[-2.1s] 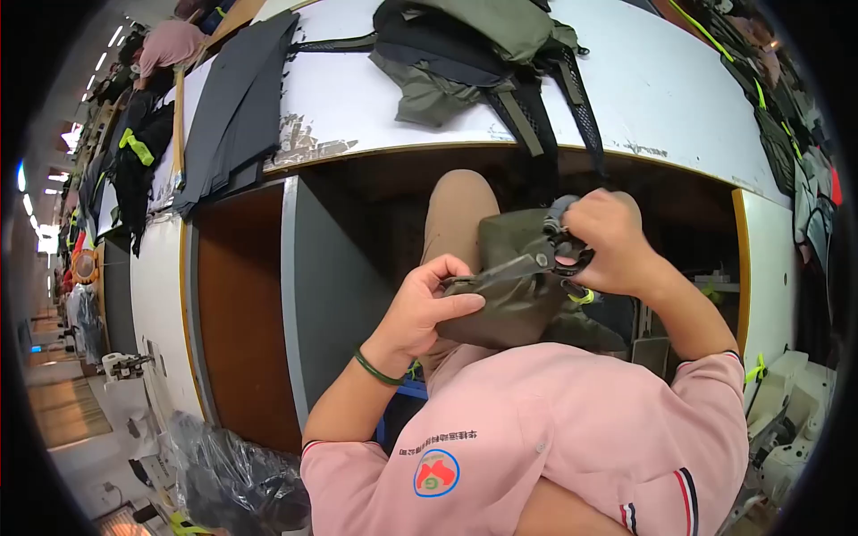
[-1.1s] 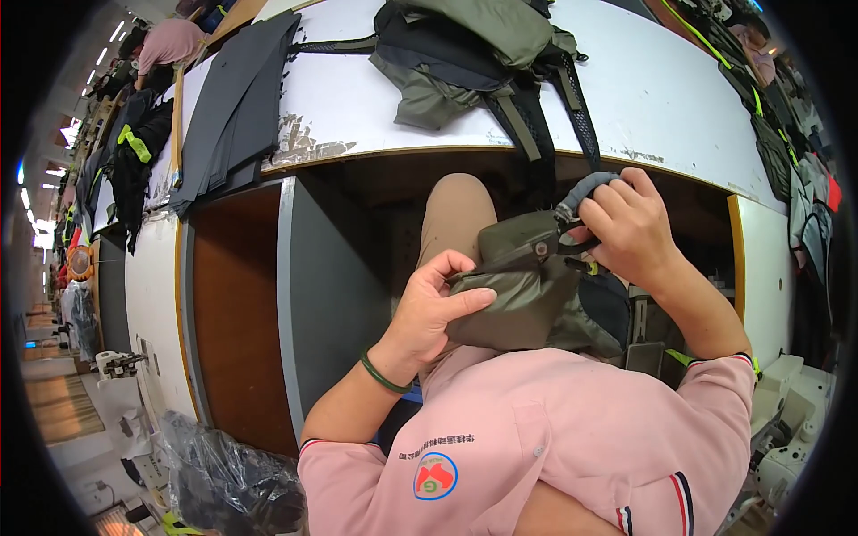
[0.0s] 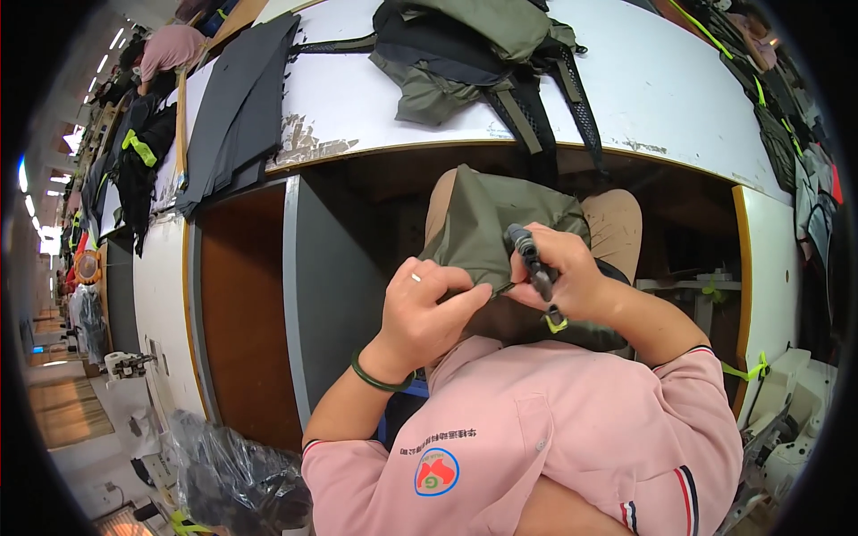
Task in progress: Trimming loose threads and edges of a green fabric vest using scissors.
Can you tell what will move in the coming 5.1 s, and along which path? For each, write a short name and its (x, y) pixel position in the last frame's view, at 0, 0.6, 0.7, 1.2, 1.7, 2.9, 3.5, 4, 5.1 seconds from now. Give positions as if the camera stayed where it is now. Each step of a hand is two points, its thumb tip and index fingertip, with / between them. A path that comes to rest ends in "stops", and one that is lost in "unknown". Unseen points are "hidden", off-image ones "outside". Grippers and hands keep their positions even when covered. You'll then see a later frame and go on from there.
black scissors with wrapped handles and neon tag: (534, 265) (539, 263) (508, 283) (574, 227) (565, 234) (544, 108) (537, 95) (522, 59) (558, 244)
olive green fabric vest: (499, 241) (498, 241) (490, 240) (499, 260) (485, 258) (427, 456) (403, 457) hidden hidden
olive green fabric vest: (476, 35) (476, 35) (476, 35) (476, 35) (476, 35) (476, 35) (476, 35) (473, 14) (515, 99)
left hand: (467, 301)/(485, 293) (457, 316)/(460, 318) (456, 319)/(460, 321) (457, 319)/(452, 327) (469, 310)/(421, 306) (485, 447)/(486, 443) (399, 452)/(407, 441) (448, 449)/(449, 442) (358, 74)/(363, 40)
right hand: (517, 292)/(524, 276) (522, 289)/(538, 259) (517, 294)/(525, 268) (538, 274)/(554, 256) (533, 276)/(545, 254) (531, 117)/(532, 121) (514, 99)/(517, 102) (504, 72)/(524, 64) (518, 271)/(535, 256)

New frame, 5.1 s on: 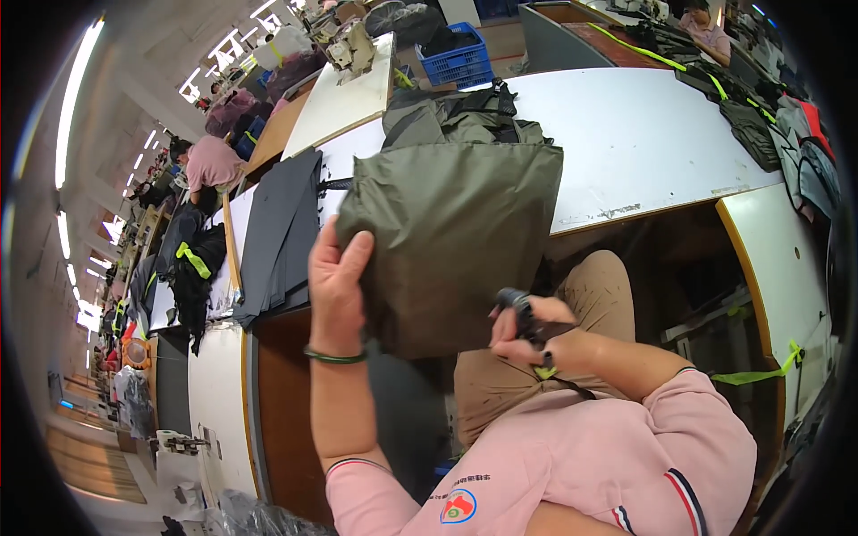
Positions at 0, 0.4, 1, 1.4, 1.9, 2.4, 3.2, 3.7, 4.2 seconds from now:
black scissors with wrapped handles and neon tag: (528, 322) (646, 220) (620, 268) (596, 260) (586, 314) (603, 331) (600, 321) (596, 286) (611, 287)
olive green fabric vest: (453, 241) (506, 336) (549, 353) (519, 318) (539, 318) (535, 321) (533, 318) (551, 325) (546, 321)
left hand: (368, 237)/(368, 213) (456, 365)/(438, 327) (521, 342)/(519, 329) (487, 303)/(488, 305) (541, 352)/(537, 346) (539, 373)/(538, 368) (556, 367)/(545, 355) (558, 349)/(561, 328) (557, 329)/(556, 311)
right hand: (501, 347)/(512, 334) (580, 286)/(584, 246) (567, 320)/(579, 300) (552, 293)/(562, 282) (570, 339)/(575, 324) (619, 342)/(625, 299) (614, 350)/(608, 311) (606, 307)/(625, 269) (637, 273)/(648, 255)

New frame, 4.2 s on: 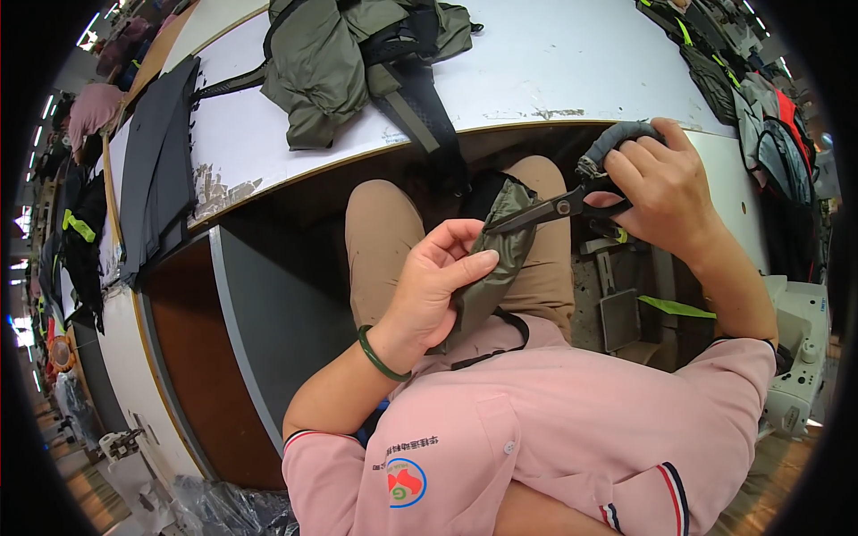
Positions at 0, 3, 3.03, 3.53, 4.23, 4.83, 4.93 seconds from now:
black scissors with wrapped handles and neon tag: (566, 205) (513, 201) (516, 201) (538, 216) (504, 255) stops
olive green fabric vest: (493, 261) (434, 281) (435, 281) (440, 279) (442, 275) stops
left hand: (493, 257)/(489, 231) (406, 296)/(405, 278) (408, 294)/(407, 277) (422, 290)/(420, 287) (451, 308)/(437, 296) stops
right hand: (601, 192)/(623, 174) (481, 267)/(491, 247) (483, 267)/(492, 248) (501, 269)/(509, 253) (541, 278)/(546, 221) (538, 281)/(553, 236) (536, 279)/(549, 235)

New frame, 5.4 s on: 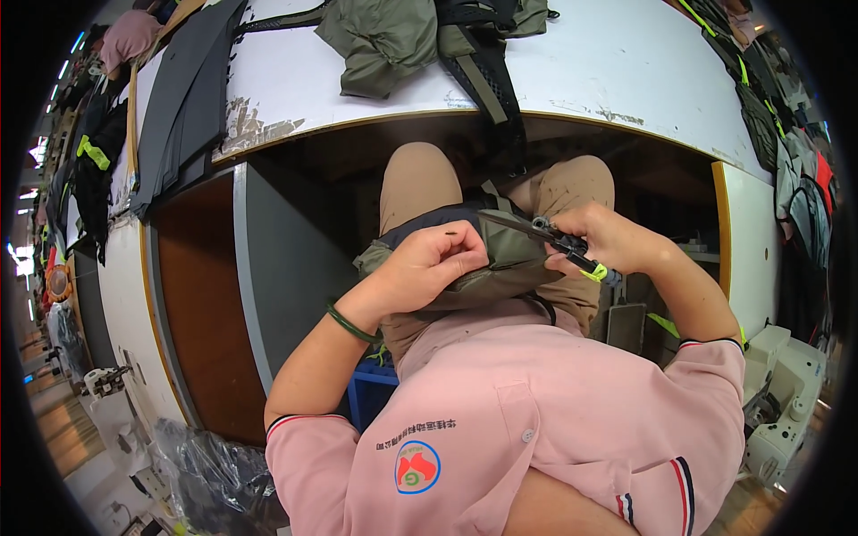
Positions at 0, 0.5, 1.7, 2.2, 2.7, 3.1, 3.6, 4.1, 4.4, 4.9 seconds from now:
black scissors with wrapped handles and neon tag: (547, 234) (553, 243) (535, 251) (572, 271) (593, 256) (593, 259) (538, 264) (553, 241) (535, 235) (516, 240)
olive green fabric vest: (493, 257) (492, 253) (484, 239) (477, 245) (485, 244) (484, 244) (474, 245) (459, 257) (462, 263) (463, 269)
left hand: (484, 261)/(481, 268) (484, 249)/(481, 257) (484, 271)/(474, 265) (450, 284)/(449, 291) (451, 296)/(448, 299) (451, 293)/(448, 297) (445, 286)/(436, 270) (406, 302)/(410, 303) (421, 312)/(404, 305) (428, 292)/(411, 286)
right hand: (552, 272)/(569, 253) (587, 264)/(609, 232) (550, 266)/(565, 242) (566, 294)/(590, 266) (621, 269)/(643, 239) (622, 273)/(641, 243) (559, 264)/(573, 247) (569, 243)/(581, 232) (559, 236)/(572, 220) (550, 245)/(560, 204)

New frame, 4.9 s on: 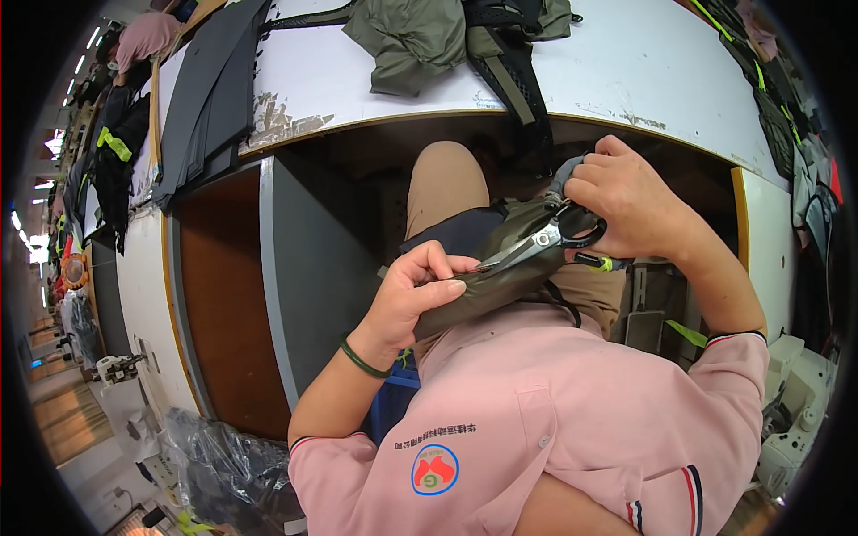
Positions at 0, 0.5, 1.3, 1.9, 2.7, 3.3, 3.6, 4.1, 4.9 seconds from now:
black scissors with wrapped handles and neon tag: (546, 239) (543, 234) (510, 232) (556, 236) (547, 241) (514, 206) (537, 209) (527, 227) (527, 211)
left hand: (458, 287)/(442, 281) (463, 286)/(446, 280) (480, 276)/(464, 272) (462, 283)/(446, 275) (469, 289)/(452, 281) (475, 281)/(465, 261) (466, 283)/(457, 255) (472, 284)/(463, 255) (471, 286)/(447, 272)
right hand: (578, 245)/(589, 205) (577, 237)/(589, 201) (498, 265)/(500, 237) (587, 261)/(602, 219) (580, 257)/(595, 217) (502, 256)/(508, 235) (522, 242)/(536, 211) (555, 223)/(564, 200) (529, 254)/(539, 224)

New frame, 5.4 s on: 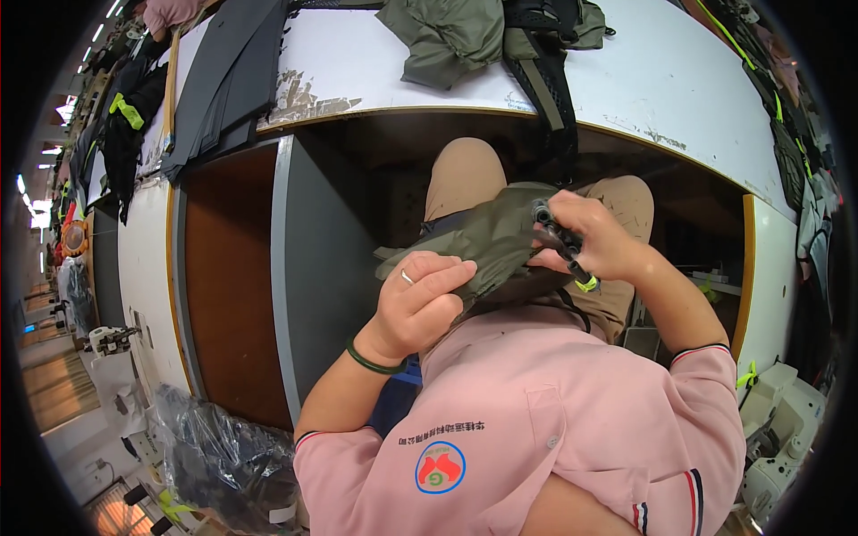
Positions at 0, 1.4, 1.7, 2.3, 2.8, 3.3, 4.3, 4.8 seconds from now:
black scissors with wrapped handles and neon tag: (556, 239) (575, 243) (576, 245) (630, 188) (563, 158) (497, 24) (478, 281) (802, 128)
olive green fabric vest: (485, 248) (514, 248) (513, 251) (441, 320) hidden hidden hidden hidden
olive green fabric vest: (480, 32) (480, 32) (480, 32) (480, 32) (480, 32) (468, 3) (513, 134) (592, 139)
left hand: (455, 299)/(441, 306) (460, 306)/(478, 292) (460, 308)/(478, 295) (350, 393)/(366, 377) (401, 381)/(397, 373) (391, 339)/(390, 340) (396, 146)/(395, 151) (365, 163)/(364, 162)
right hand: (538, 261)/(553, 237) (600, 257)/(619, 226) (601, 259)/(620, 230) (616, 214)/(626, 184) (551, 185)/(570, 158) (489, 39)/(504, 33) (461, 311)/(469, 289) (729, 104)/(742, 92)

